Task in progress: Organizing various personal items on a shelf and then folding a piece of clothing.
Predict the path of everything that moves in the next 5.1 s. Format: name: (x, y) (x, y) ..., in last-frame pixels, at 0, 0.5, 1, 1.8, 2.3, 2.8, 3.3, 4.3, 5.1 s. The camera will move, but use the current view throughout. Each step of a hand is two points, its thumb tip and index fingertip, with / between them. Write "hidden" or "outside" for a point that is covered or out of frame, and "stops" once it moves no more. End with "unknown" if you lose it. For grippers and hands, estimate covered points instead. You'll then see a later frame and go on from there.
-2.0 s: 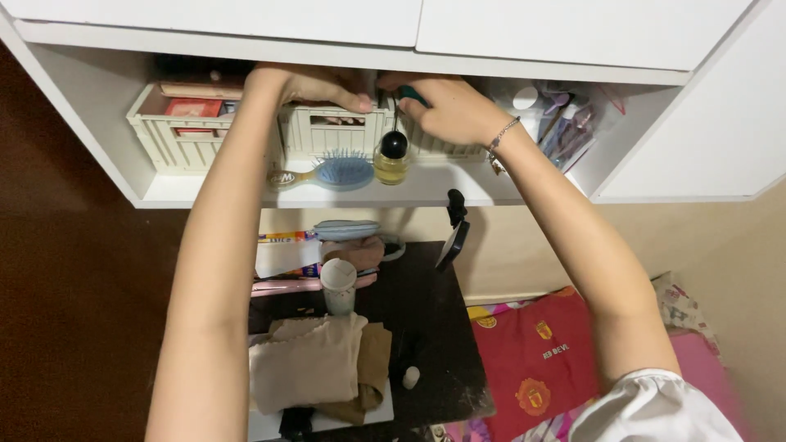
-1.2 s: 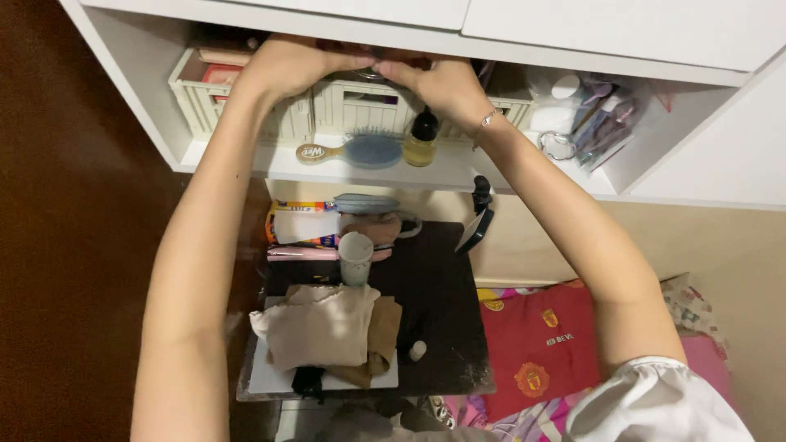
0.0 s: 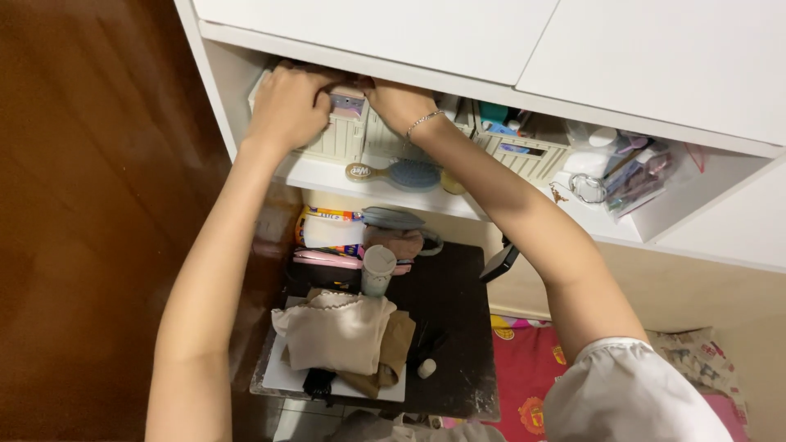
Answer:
left hand: (321, 95)/(335, 78) (315, 67)/(310, 52) (314, 71)/(309, 43) (377, 115)/(381, 88) (512, 141)/(504, 134) (512, 145)/(507, 140) (500, 145)/(497, 144) (421, 288)/(430, 282) (408, 375)/(415, 362)
right hand: (364, 87)/(365, 74) (349, 53)/(344, 35) (337, 44)/(342, 31) (471, 135)/(463, 118) (542, 147)/(541, 146) (552, 155)/(544, 144) (517, 134)/(522, 130) (527, 338)/(511, 325) (452, 365)/(449, 358)

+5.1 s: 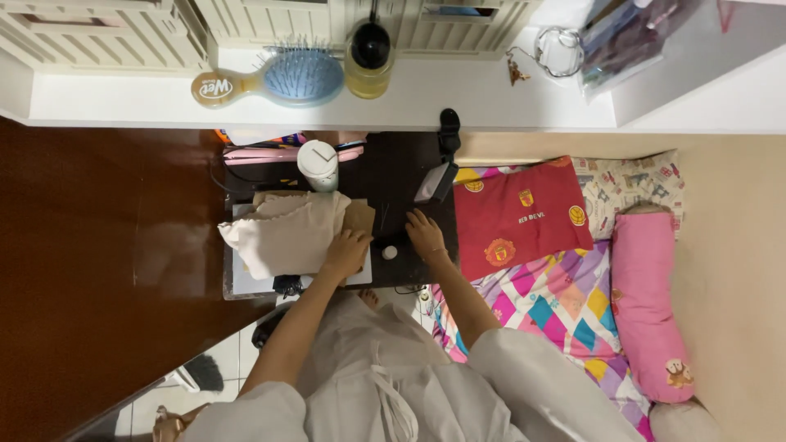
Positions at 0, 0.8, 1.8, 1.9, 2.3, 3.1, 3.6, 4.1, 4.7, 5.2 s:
black sunglasses: (386, 230) (379, 223) (82, 99) (84, 94) (92, 68) (108, 30) (126, 27) (132, 12) stops
left hand: (364, 247)/(371, 235) (368, 225)/(373, 219) (115, 129)/(78, 75) (131, 127)/(91, 69) (102, 91)/(97, 44) (84, 38)/(88, 8) (91, 63)/(88, 25) (136, 80)/(106, 47) (394, 203)/(398, 195) (402, 220)/(398, 217)
right hand: (410, 231)/(407, 225) (382, 245)/(390, 243) (170, 114)/(101, 73) (161, 109)/(94, 68) (148, 93)/(104, 52) (147, 47)/(126, 29) (188, 72)/(149, 39) (266, 169)/(225, 144) (427, 213)/(417, 199) (414, 235)/(416, 220)

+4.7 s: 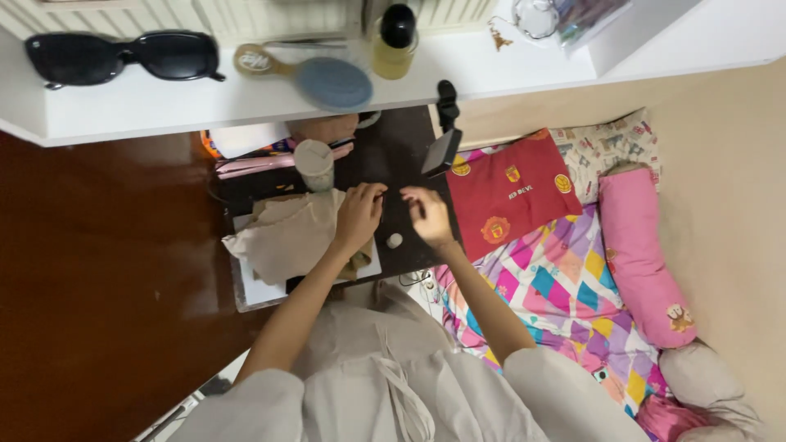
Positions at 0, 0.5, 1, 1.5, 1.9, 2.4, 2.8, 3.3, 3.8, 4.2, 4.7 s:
thin metal hair clip: hidden hidden hidden (393, 212) (313, 102) (276, 17) (279, 38) (257, 37) (271, 26) stops
blue hairbrush with gold handle: (314, 77) (314, 77) (314, 77) (314, 77) (314, 77) (314, 77) (314, 77) (314, 77) (281, 78) (261, 62) (271, 53)
left hand: (382, 199)/(384, 191) (390, 217)/(385, 214) (386, 211)/(382, 213) (363, 217)/(364, 206) (272, 133)/(252, 124) (272, 73)/(241, 56) (269, 73)/(243, 43) (253, 71)/(243, 39) (251, 66)/(237, 29) (241, 70)/(230, 39) (263, 138)/(258, 123)
right hand: (415, 203)/(403, 191) (405, 228)/(404, 213) (414, 219)/(411, 209) (416, 223)/(408, 209) (375, 136)/(363, 122) (302, 12)/(295, 3) (301, 37)/(282, 27) (308, 79)/(279, 46) (317, 113)/(287, 62) (301, 99)/(264, 36) (344, 206)/(316, 177)

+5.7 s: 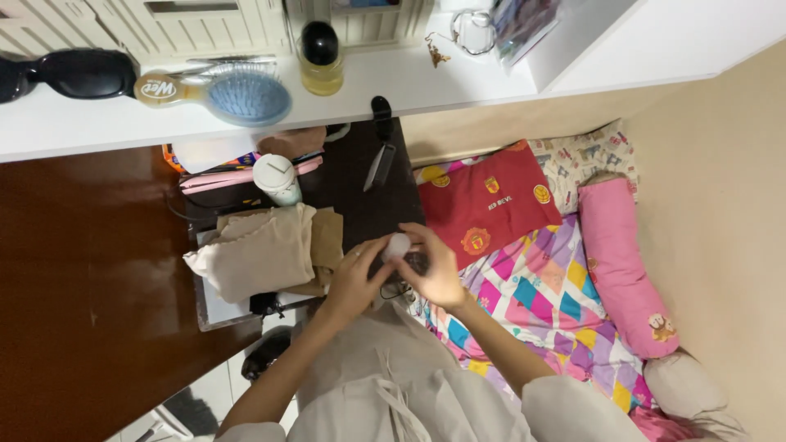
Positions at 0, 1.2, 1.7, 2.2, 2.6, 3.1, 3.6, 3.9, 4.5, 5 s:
white and blue deodorant bottle: (397, 248) (353, 19) (346, 21) (340, 44) (324, 32) stops
pale blue tumbler with white lid: (278, 179) (278, 179) (278, 179) (278, 179) (278, 179) (262, 181) (269, 176) (317, 182) (383, 156) (380, 149)
left hand: (393, 263)/(388, 237) (311, 57)/outside (346, 37)/outside (318, 55)/(265, 16) (247, 179)/(250, 170) (274, 238)/(257, 216) (268, 170)/(253, 157) (315, 175)/(307, 159) (384, 135)/(374, 123) (390, 93)/(379, 81)
right hand: (395, 262)/(403, 229) (352, 29)/outside (352, 43)/(365, 13) (348, 55)/(362, 26) (377, 218)/(367, 217) (265, 202)/(267, 162) (259, 191)/(281, 154) (307, 198)/(333, 162) (376, 162)/(395, 132) (379, 123)/(382, 110)

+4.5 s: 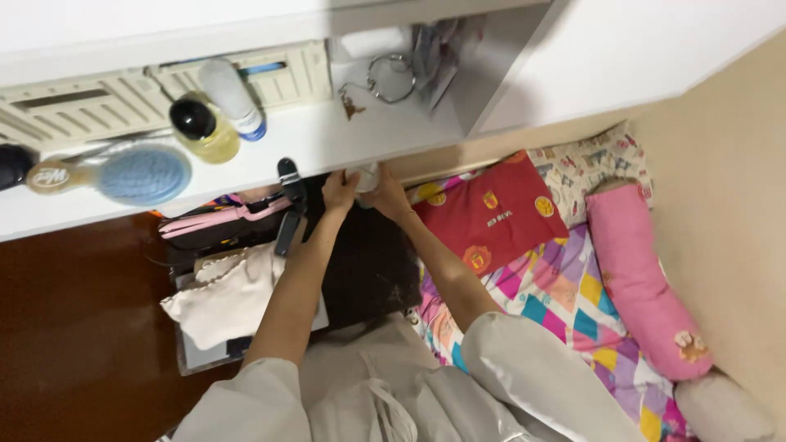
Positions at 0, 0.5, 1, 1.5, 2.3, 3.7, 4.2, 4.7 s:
pale blue tumbler with white lid: (365, 184) (362, 176) hidden hidden (300, 198) stops
black clip-on light: (291, 231) (291, 231) (291, 231) (315, 229) outside outside outside outside
left hand: (362, 165)/(352, 153) (361, 124)/(351, 113) (324, 197)/(318, 189) (328, 229)/(301, 206) outside outside outside outside
right hand: (357, 192)/(374, 159) (359, 150)/(362, 137) (361, 182)/(360, 171) (328, 176)/(318, 186) (10, 272)/(25, 292) outside outside outside

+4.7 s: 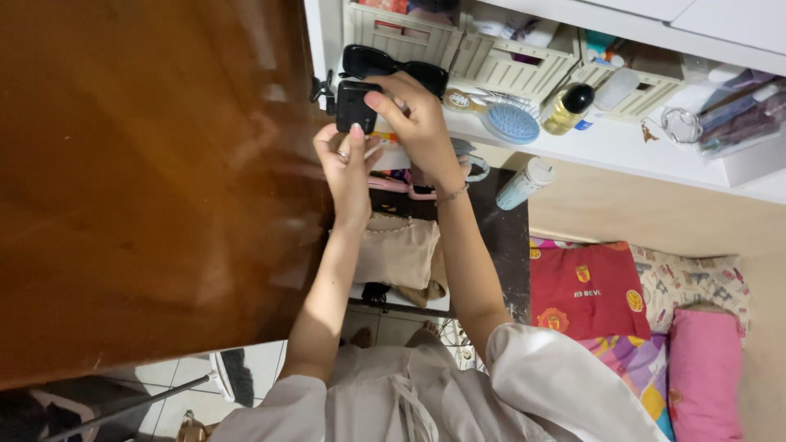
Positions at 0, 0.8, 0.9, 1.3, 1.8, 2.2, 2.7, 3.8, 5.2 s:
black clip-on light: (357, 107) (383, 126) (383, 126) (383, 126) (383, 126) (383, 126) hidden hidden hidden
cream ruffled top: (395, 252) (395, 252) (395, 252) (393, 250) (409, 248) (461, 274) (456, 288) (498, 274) (425, 251)
left hand: (356, 131)/(345, 125) (356, 180)/(352, 173) (361, 203)/(358, 200) (378, 256)/(348, 251) (390, 251)/(381, 251) (442, 283)/(437, 278) (434, 273)/(418, 261) (466, 246)/(476, 241) (320, 230)/(305, 225)
right hand: (371, 98)/(369, 84) (441, 190)/(433, 181) (443, 220)/(436, 214) (419, 259)/(425, 253) (446, 259)/(441, 256) (495, 287)/(490, 281) (483, 291)/(491, 283) (542, 284)/(544, 274) (395, 310)/(392, 290)

